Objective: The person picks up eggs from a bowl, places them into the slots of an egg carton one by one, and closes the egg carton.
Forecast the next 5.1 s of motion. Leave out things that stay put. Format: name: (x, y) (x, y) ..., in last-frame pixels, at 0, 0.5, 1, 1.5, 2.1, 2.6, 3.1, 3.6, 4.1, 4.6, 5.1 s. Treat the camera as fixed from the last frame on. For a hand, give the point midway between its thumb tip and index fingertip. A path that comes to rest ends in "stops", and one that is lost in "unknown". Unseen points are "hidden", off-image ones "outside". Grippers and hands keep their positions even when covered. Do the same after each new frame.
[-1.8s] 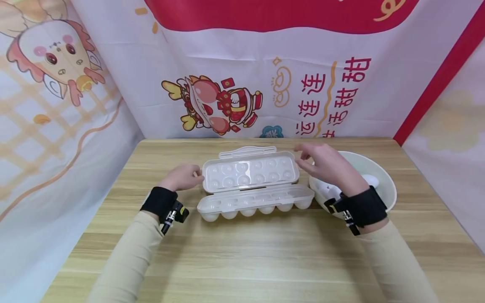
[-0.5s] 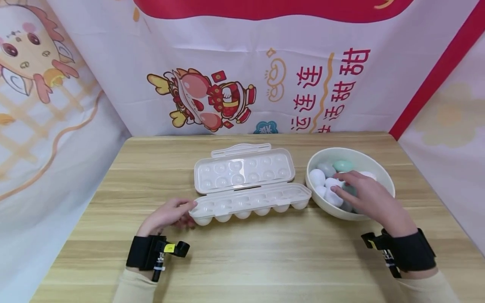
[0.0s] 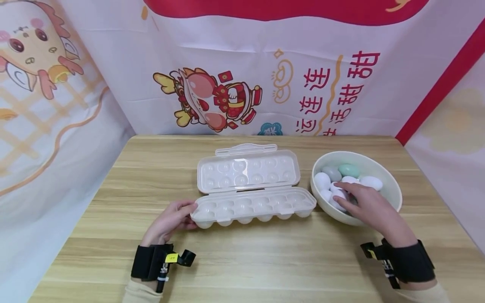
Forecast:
white egg: (339, 193) (336, 194) (336, 195) (337, 191) (336, 186) (324, 177) (308, 179) (297, 188) (293, 193) stops
right hand: (329, 192) (326, 196) (328, 195) (330, 192) (328, 186) (318, 179) (303, 180) (292, 188) (288, 194) (288, 197) (289, 198)

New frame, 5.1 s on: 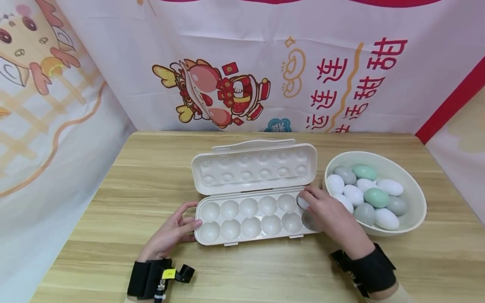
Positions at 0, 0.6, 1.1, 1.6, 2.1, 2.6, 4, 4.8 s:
mint green egg: (376, 198) (376, 198) (376, 198) (376, 198) (375, 197) (374, 196) (360, 176) (320, 172)
right hand: (299, 203) (299, 201) (299, 201) (298, 202) (330, 191) (359, 194) (353, 175) (313, 171)

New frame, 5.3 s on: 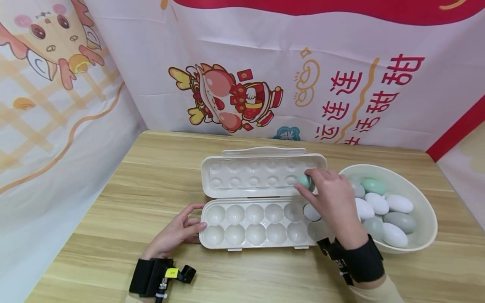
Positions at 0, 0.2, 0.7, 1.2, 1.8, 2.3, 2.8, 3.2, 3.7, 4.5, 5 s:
mint green egg: (305, 181) (293, 181) (263, 186) (234, 199) (214, 215) stops
right hand: (298, 181) (287, 180) (254, 186) (226, 199) (209, 214) (211, 212) (211, 214) (209, 217) (213, 215) (247, 191) (269, 181)

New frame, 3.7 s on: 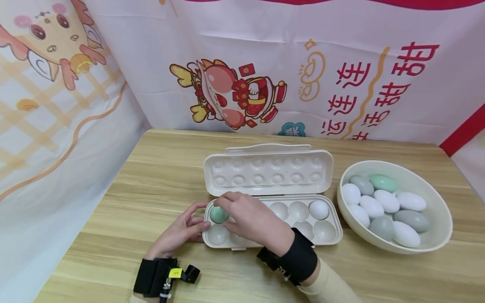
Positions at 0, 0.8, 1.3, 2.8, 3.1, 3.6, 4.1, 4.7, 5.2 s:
right hand: (215, 215) (249, 190) (272, 180) (361, 170) (369, 168) (367, 170) (354, 186) (353, 187) (352, 191)

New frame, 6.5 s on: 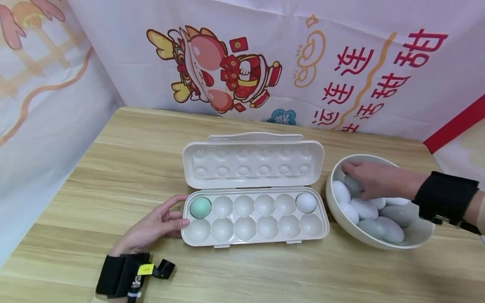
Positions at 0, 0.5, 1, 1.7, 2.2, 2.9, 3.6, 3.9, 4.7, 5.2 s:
gray egg: (353, 184) (360, 187) (355, 194) (334, 192) (309, 198) (283, 201) (281, 202) (281, 201) (276, 202) (277, 202)
right hand: (347, 188) (349, 194) (343, 201) (321, 200) (296, 204) (273, 206) (271, 204) stops

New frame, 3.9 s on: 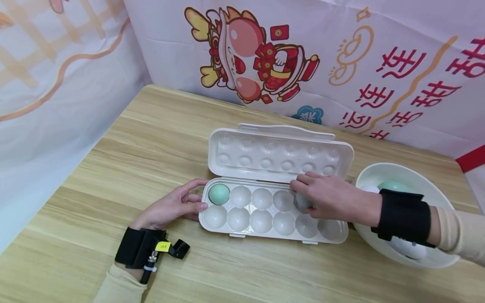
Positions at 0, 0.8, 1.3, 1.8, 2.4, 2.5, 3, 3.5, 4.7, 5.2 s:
right hand: (293, 201) (291, 201) (290, 202) (292, 201) (294, 200) (294, 200) (295, 198) (315, 196) (363, 199) (362, 199)

